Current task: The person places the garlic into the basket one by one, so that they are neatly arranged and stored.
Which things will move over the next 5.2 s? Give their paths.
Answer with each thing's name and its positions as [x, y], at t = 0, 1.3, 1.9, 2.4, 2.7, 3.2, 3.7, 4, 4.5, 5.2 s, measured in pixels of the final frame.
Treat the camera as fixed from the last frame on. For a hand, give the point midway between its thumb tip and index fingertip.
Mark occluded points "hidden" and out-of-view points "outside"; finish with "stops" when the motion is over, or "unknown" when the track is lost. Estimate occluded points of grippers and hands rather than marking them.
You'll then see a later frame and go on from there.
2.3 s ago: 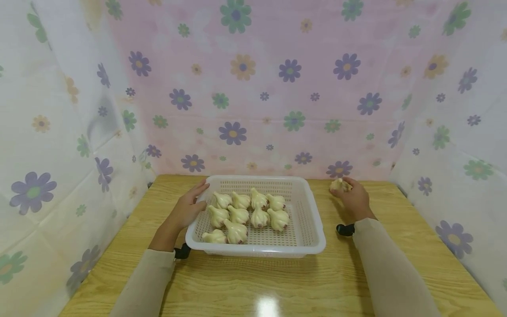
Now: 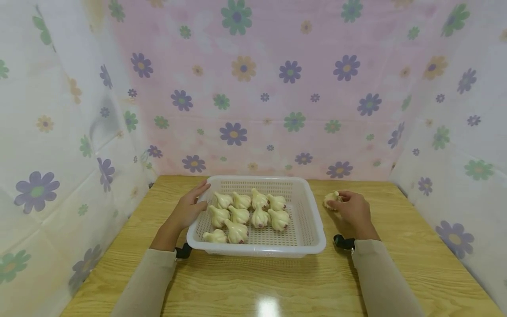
white garlic bulb: [332, 200] [333, 184] [330, 175] [322, 171] [317, 172] [302, 175] [281, 181] [273, 189] [265, 206] [263, 223]
right hand: [338, 197] [341, 181] [336, 171] [328, 169] [323, 170] [307, 172] [285, 180] [275, 188] [267, 206] [267, 224]

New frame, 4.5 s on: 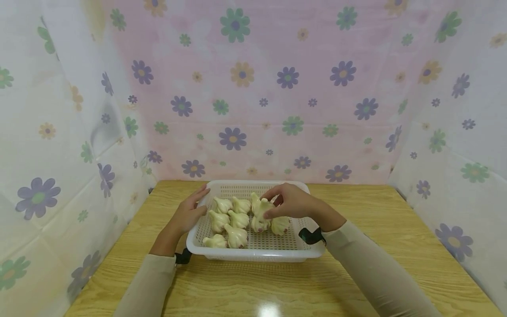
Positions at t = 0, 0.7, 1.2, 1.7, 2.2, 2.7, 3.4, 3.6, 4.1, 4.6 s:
white garlic bulb: [265, 210] [262, 227] [263, 236] [262, 238] [262, 239] stops
right hand: [266, 209] [266, 228] [267, 234] [266, 236] [267, 237] [267, 238] [267, 240] [268, 240] [268, 241] [268, 235]

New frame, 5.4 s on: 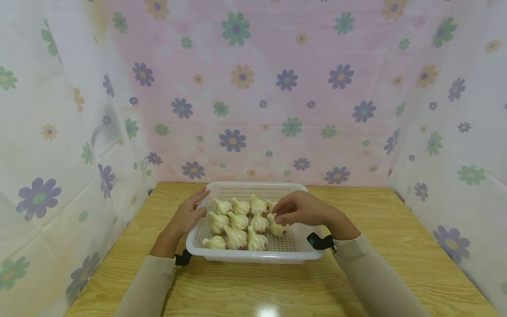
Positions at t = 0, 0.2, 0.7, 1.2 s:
right hand: [279, 218] [289, 214] [310, 209] [322, 206]

